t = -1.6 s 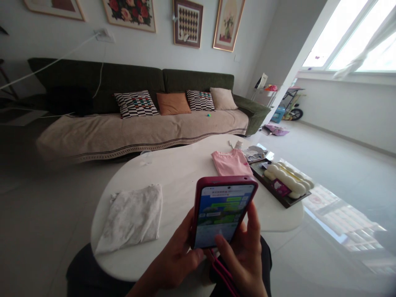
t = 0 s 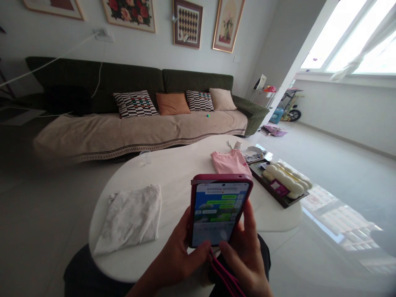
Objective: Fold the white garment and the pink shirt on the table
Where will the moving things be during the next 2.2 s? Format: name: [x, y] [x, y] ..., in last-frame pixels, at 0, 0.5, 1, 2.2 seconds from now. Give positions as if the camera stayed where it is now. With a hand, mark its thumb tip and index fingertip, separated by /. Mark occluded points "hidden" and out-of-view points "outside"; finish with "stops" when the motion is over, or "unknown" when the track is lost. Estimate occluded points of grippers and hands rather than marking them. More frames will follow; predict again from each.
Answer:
left hand: [208, 246]/[200, 205] [210, 243]/[203, 207] [199, 236]/[205, 204] [205, 242]/[203, 205]
right hand: [227, 240]/[244, 198] [225, 243]/[246, 199] [227, 241]/[245, 201] [236, 230]/[246, 204]

